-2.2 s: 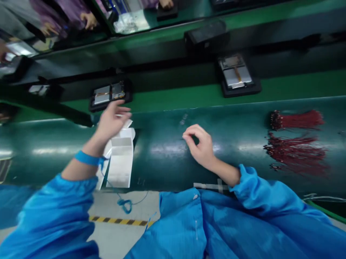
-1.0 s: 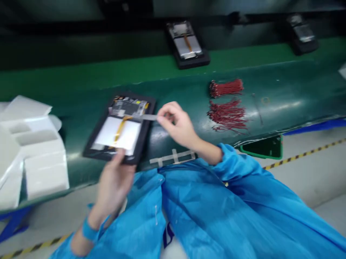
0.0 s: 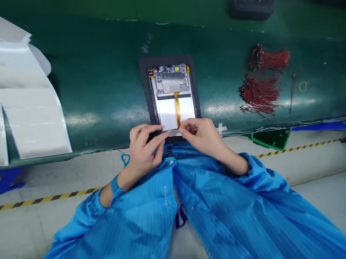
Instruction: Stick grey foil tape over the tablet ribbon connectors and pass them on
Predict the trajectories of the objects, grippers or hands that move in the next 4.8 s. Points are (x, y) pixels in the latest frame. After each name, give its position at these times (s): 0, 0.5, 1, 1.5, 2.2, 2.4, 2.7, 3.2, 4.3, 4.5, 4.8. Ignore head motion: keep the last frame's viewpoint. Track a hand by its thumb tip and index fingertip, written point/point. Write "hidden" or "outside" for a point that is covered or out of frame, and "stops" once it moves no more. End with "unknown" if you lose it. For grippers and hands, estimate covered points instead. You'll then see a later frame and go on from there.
open tablet on black foam tray: (172, 99) (172, 99) (172, 99) (171, 98) (170, 95) (171, 95) (167, 93) (175, 91) stops
grey foil tape strip: (174, 132) (174, 132) (174, 133) (176, 132) (174, 129) (178, 126) (173, 125) (183, 125) stops
thin red and black wire: hidden hidden hidden hidden hidden hidden hidden (241, 104) (204, 111) (201, 112) (207, 111)
left hand: (161, 141)/(169, 135) (162, 141)/(174, 132) (163, 141)/(173, 133) (165, 141)/(174, 131) (164, 141)/(178, 132) (166, 141)/(185, 129) (162, 138)/(179, 129) (166, 126)/(170, 120) (200, 111)/(196, 113) (197, 113)/(192, 110) (172, 129)/(172, 123)
right hand: (181, 130)/(180, 134) (181, 131)/(181, 135) (180, 131)/(180, 132) (186, 137)/(180, 130) (187, 135)/(177, 132) (203, 129)/(192, 127) (243, 107)/(242, 105) (236, 102)/(231, 105) (206, 110)/(202, 113) (205, 112)/(202, 116) (194, 124)/(194, 129)

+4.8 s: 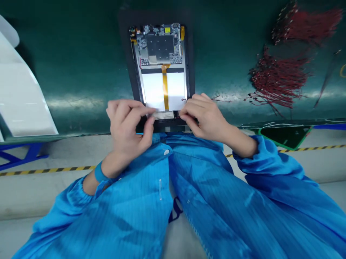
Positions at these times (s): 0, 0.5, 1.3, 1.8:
thin red and black wire: (200, 99) (201, 99) (193, 99) (192, 99)
left hand: (154, 119)/(155, 112) (163, 128)/(170, 124) (169, 128)/(180, 123) (162, 131)/(172, 121)
right hand: (183, 114)/(184, 119) (181, 117)/(182, 122) (186, 112)/(183, 113) (190, 99)/(189, 100)

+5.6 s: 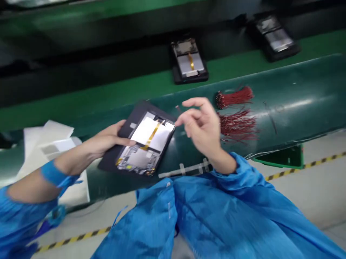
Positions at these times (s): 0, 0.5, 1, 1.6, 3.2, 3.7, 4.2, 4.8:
open tablet on black foam tray: hidden (156, 148) (150, 146) (142, 144) stops
grey foil tape strip: hidden hidden hidden hidden hidden hidden (76, 196) (89, 199)
backing sheet of grey tape strips: (69, 169) (69, 169) (69, 169) (69, 169) (69, 169) (69, 169) (119, 182) (136, 176)
thin red and black wire: (183, 114) (190, 146) (176, 149) (180, 164) hidden hidden hidden (166, 163)
right hand: (178, 117)/(182, 111) (187, 141)/(190, 143) (177, 146)/(178, 149) (180, 160)/(181, 163) (171, 159)/(171, 157) (174, 152)/(173, 150) (94, 212)/(84, 183) (91, 196)/(97, 192)

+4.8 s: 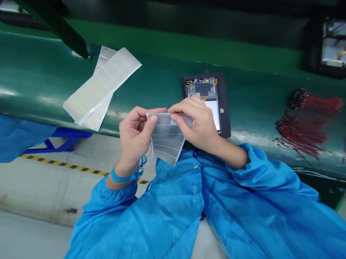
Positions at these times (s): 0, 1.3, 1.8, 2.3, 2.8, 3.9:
grey foil tape strip: (164, 117) (206, 132) (203, 128) stops
backing sheet of grey tape strips: (167, 135) (149, 103) stops
right hand: (171, 114)/(168, 116) (210, 130)/(212, 132) (209, 128)/(210, 129) (210, 127)/(209, 129) (209, 127)/(207, 128) (212, 135)/(204, 127)

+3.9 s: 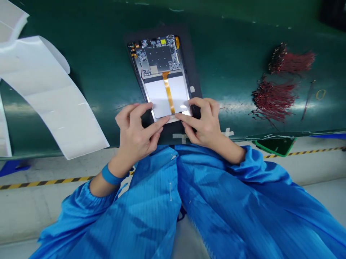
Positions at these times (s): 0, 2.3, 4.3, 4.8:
open tablet on black foam tray: (162, 78) (171, 61) outside outside
grey foil tape strip: (173, 118) (162, 93) outside outside
left hand: (157, 130)/(167, 119) (164, 120)/(179, 92) unknown
right hand: (186, 125)/(174, 116) (179, 102)/(168, 86) (335, 86)/(330, 80) (267, 116)/(263, 116)

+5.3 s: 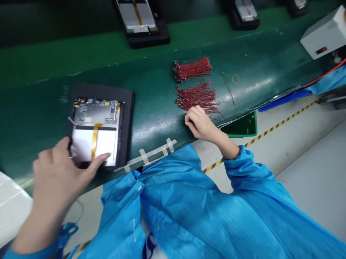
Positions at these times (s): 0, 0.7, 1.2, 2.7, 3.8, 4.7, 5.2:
backing sheet of grey tape strips: (12, 205) (12, 205) (12, 205) (12, 205) outside outside outside
right hand: (185, 121)/(186, 125) (114, 159)/(114, 161) (125, 163)/(127, 167) (130, 158)/(124, 156) outside outside outside

